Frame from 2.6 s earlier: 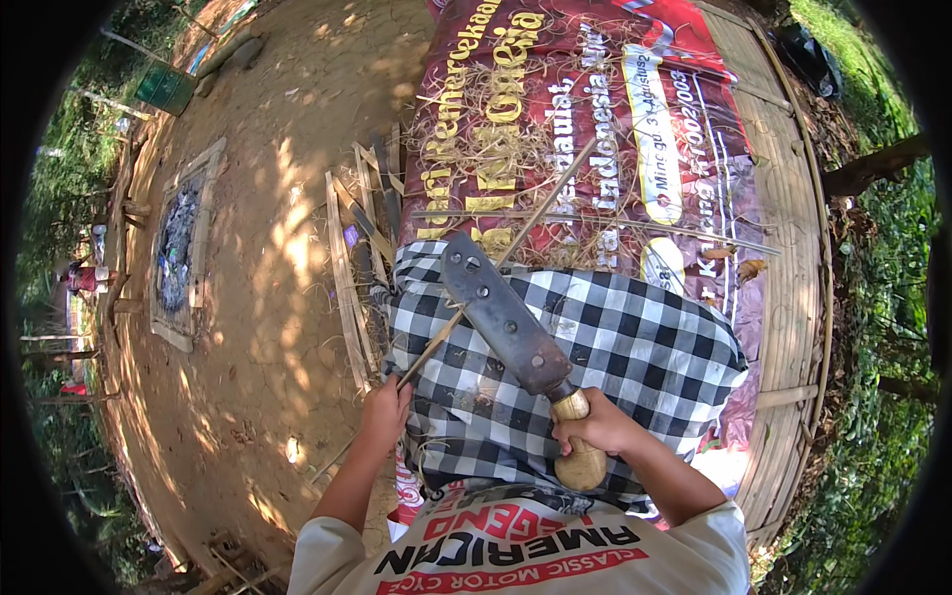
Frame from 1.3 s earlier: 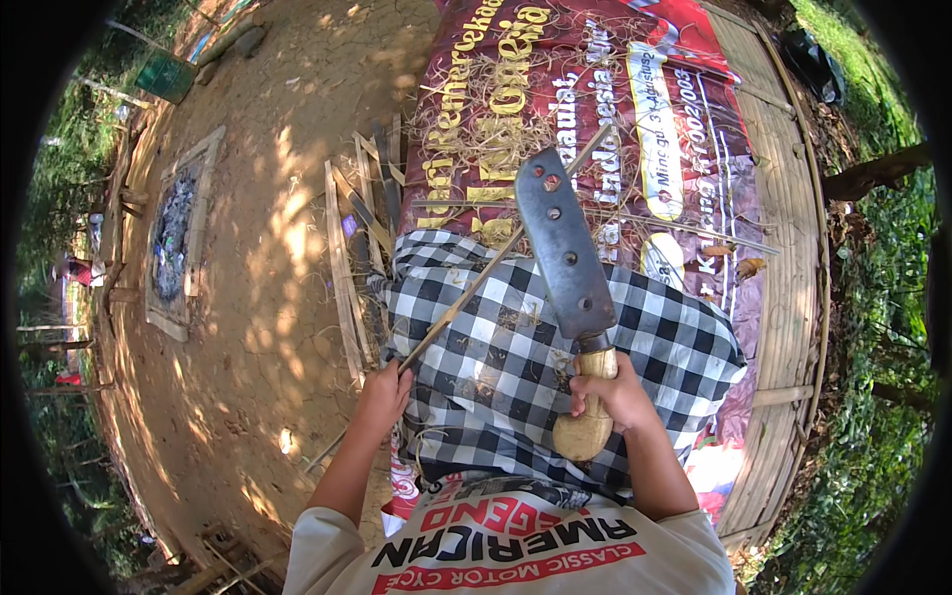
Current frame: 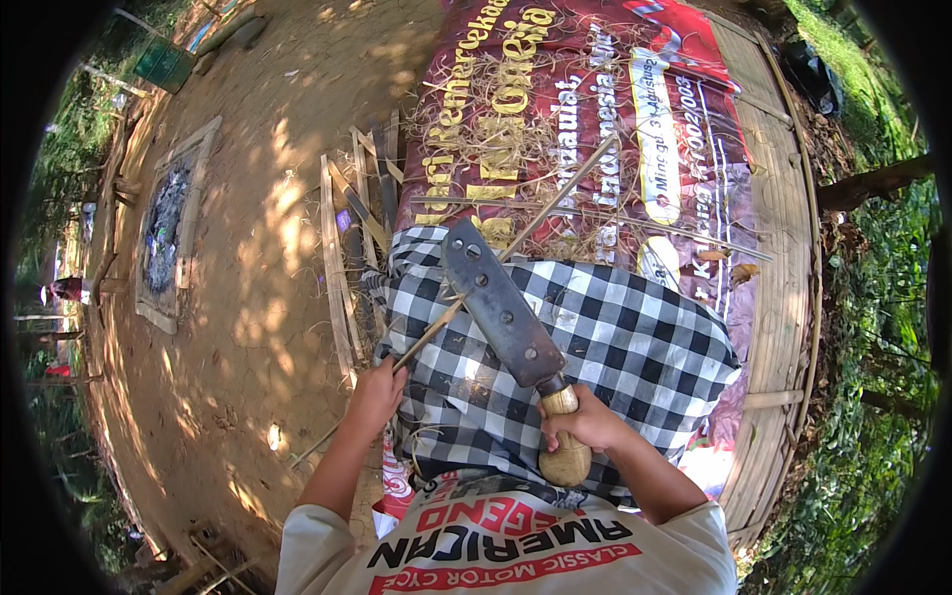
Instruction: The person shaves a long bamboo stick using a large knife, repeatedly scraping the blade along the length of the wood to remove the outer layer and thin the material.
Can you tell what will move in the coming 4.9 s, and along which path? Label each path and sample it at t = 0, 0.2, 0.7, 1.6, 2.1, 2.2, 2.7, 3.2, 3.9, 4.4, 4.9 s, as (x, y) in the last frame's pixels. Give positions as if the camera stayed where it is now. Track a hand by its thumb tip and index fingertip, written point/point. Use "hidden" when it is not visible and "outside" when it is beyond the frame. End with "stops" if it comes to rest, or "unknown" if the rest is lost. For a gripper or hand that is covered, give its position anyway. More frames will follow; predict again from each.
large knife with wooden handle: (519, 336) (522, 332) (542, 305) (496, 334) (510, 333) (510, 336) (516, 329) (511, 335) (578, 294) (571, 251) (645, 207)
long thin bamboo stick: (449, 314) (449, 313) (454, 308) (441, 318) (450, 316) (451, 320) (454, 312) (452, 318) (451, 312) (486, 261) (555, 246)
left hand: (405, 368)/(394, 373) (405, 368)/(394, 373) (404, 369)/(395, 372) (406, 368)/(396, 372) (405, 369)/(396, 371) (404, 369)/(395, 372) (406, 368)/(396, 372) (408, 369)/(397, 372) (408, 369)/(397, 375) (424, 331)/(430, 335) (489, 310)/(495, 309)
right hand: (550, 423)/(549, 408) (555, 428)/(548, 410) (559, 413)/(553, 394) (538, 433)/(526, 418) (541, 429)/(535, 413) (544, 434)/(535, 418) (544, 422)/(540, 405) (544, 434)/(532, 416) (576, 400)/(568, 384) (568, 370)/(570, 351) (610, 317)/(606, 270)

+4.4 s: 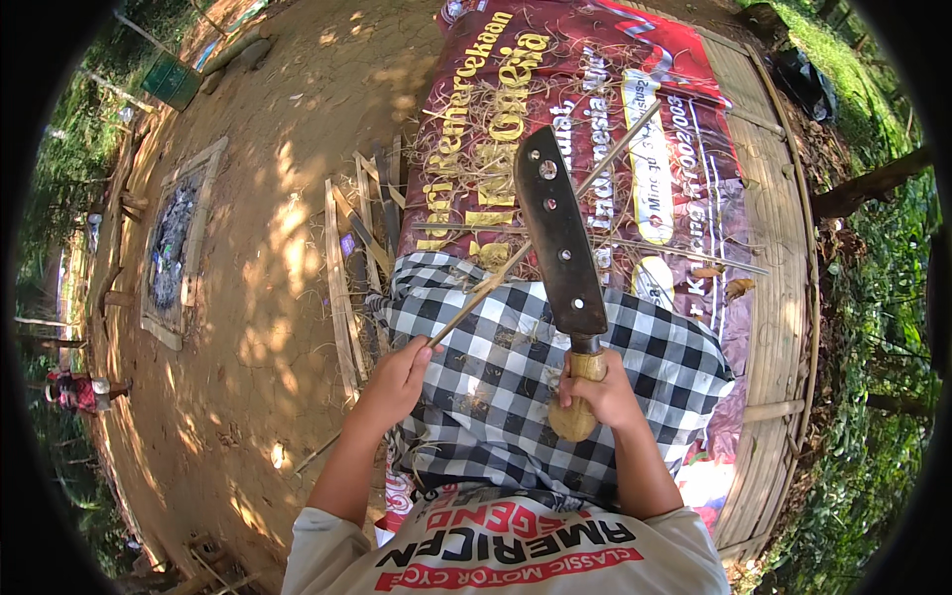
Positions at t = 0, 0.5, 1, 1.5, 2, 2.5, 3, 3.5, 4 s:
large knife with wooden handle: (568, 274) (638, 230) (702, 254) (781, 291) (697, 340) (677, 383) (749, 354) (755, 342) (719, 349)
long thin bamboo stick: (488, 284) (553, 269) (604, 307) (652, 296) (664, 364) (641, 389) (704, 354) (701, 363) (697, 365)
left hand: (428, 351)/(434, 354) (490, 330)/(496, 330) (529, 359)/(523, 350) (543, 363)/(522, 367) (603, 393)/(577, 398) (606, 400)/(576, 408) (614, 392)/(584, 402) (608, 400)/(583, 407) (599, 411)/(575, 411)
right hand: (566, 387)/(568, 369) (606, 336)/(602, 291) (651, 319)/(658, 303) (714, 362)/(722, 344) (702, 429)/(720, 418) (722, 426)/(732, 422) (739, 435)/(752, 429) (746, 417)/(755, 416) (744, 411)/(752, 408)

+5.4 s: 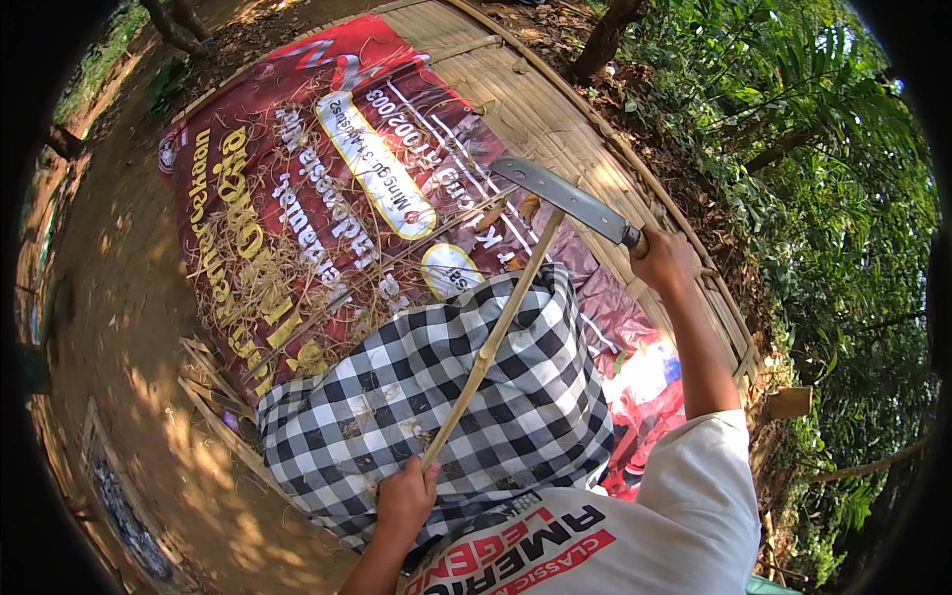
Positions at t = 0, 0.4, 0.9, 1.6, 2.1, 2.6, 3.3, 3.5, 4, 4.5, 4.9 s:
large knife with wooden handle: (583, 210) (534, 275) (600, 212) (598, 275) (583, 284) (575, 310) (553, 335) (557, 305) (466, 347) (451, 299) (421, 365)
long thin bamboo stick: (485, 357) (478, 361) (480, 363) (496, 380) (491, 384) (494, 380) (491, 386) (474, 370) (420, 374) (383, 374) (385, 387)
left hand: (435, 465)/(419, 473) (429, 469)/(415, 478) (428, 469)/(416, 476) (427, 472)/(419, 478) (423, 475)/(416, 481) (426, 473)/(417, 479) (429, 474)/(419, 479) (417, 467)/(408, 472) (374, 481)/(367, 486) (358, 486)/(357, 494) (358, 487)/(356, 495)
right hand: (634, 248)/(640, 246) (606, 270)/(610, 258) (628, 286)/(634, 279) (601, 354)/(607, 346) (611, 362)/(609, 350) (602, 388)/(596, 379) (588, 396)/(584, 387) (585, 389)/(574, 375) (523, 415)/(513, 401) (479, 393)/(470, 383) (479, 422)/(471, 409)

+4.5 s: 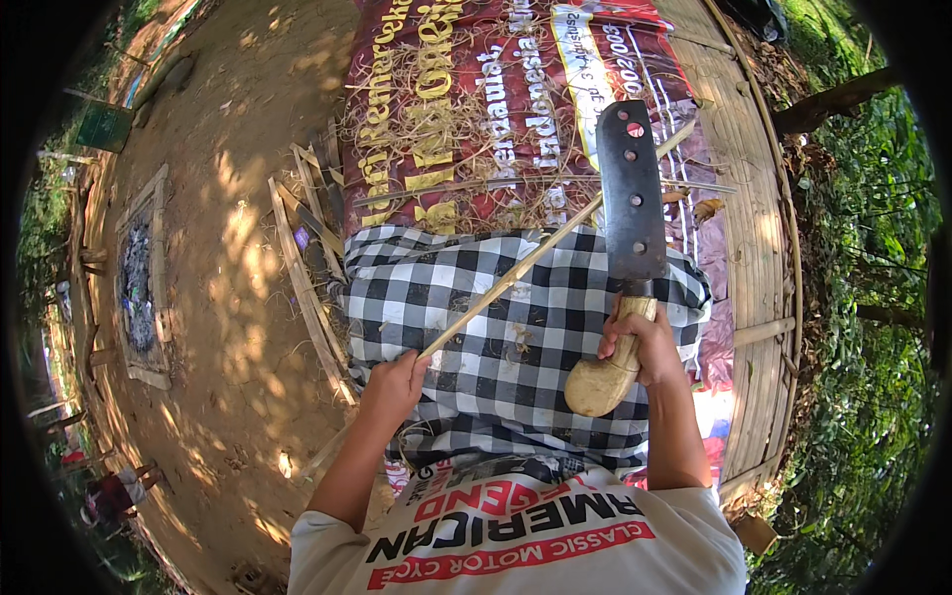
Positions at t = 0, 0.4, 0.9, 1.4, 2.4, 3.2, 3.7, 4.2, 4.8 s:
large knife with wooden handle: (635, 242) (570, 283) (595, 254) (553, 294) (530, 269) (570, 263) (570, 258) (530, 300) (538, 270)
long thin bamboo stick: (518, 271) (508, 283) (506, 273) (493, 296) (473, 271) (495, 259) (500, 259) (475, 293) (475, 260)
right hand: (609, 339)/(604, 325) (590, 364)/(587, 349) (599, 354)/(595, 336) (574, 377)/(570, 357) (545, 384)/(536, 362) (567, 366)/(563, 348) (561, 367)/(561, 351) (556, 390)/(554, 373) (541, 367)/(543, 352)

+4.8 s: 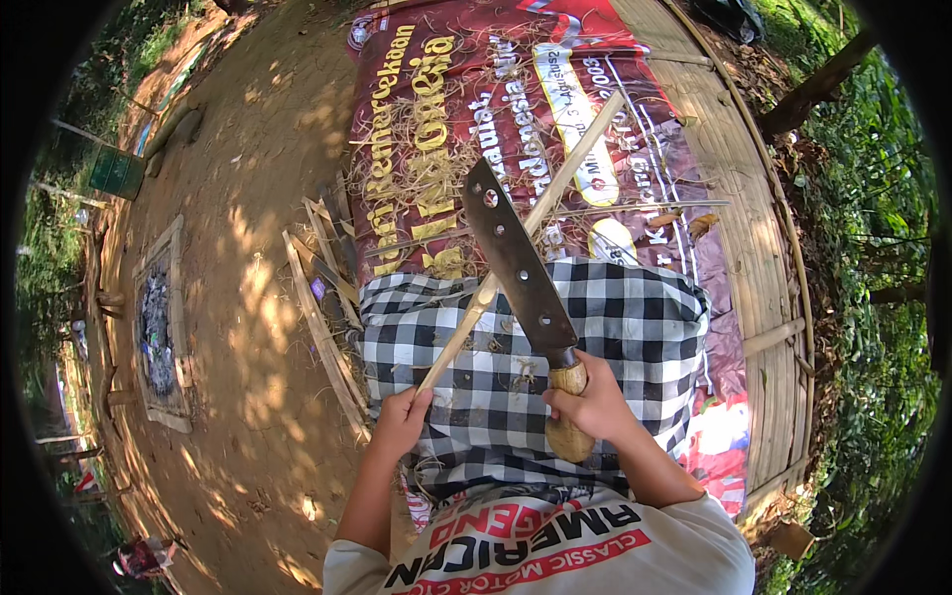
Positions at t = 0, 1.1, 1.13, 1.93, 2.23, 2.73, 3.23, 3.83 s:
large knife with wooden handle: (537, 305) (556, 180) (578, 161) (466, 305) (496, 297) (477, 283) (478, 285) (513, 230)
long thin bamboo stick: (480, 300) (463, 343) (464, 344) (458, 346) (468, 345) (466, 332) (467, 331) (456, 333)
left hand: (426, 390)/(425, 407) (424, 427)/(426, 450) (425, 426)/(427, 449) (431, 422)/(430, 444) (434, 422)/(430, 444) (434, 422)/(432, 443) (432, 421)/(430, 441) (427, 421)/(423, 444)
right hand: (546, 395)/(548, 381) (603, 215)/(613, 210) (608, 207)/(623, 202) (514, 324)/(536, 294) (543, 306)/(564, 275) (523, 301)/(552, 271) (529, 294)/(556, 261) (549, 247)/(576, 224)

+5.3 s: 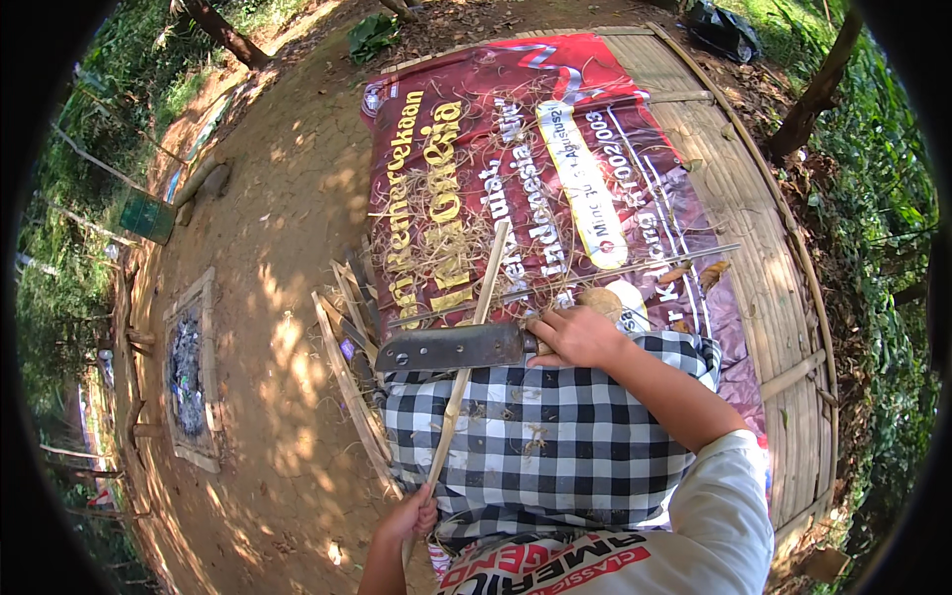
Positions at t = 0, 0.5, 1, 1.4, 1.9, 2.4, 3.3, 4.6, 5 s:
large knife with wooden handle: (483, 345) (505, 337) (498, 328) (546, 233) (551, 249) (498, 281) (498, 303) (533, 243) (508, 293)
right hand: (532, 360)/(535, 323) (549, 337)/(559, 308) (541, 349)/(553, 319) (567, 276)/(592, 264) (566, 277)/(592, 272) (545, 315)/(561, 289) (535, 328)/(554, 305) (556, 287)/(579, 272) (548, 314)/(561, 288)

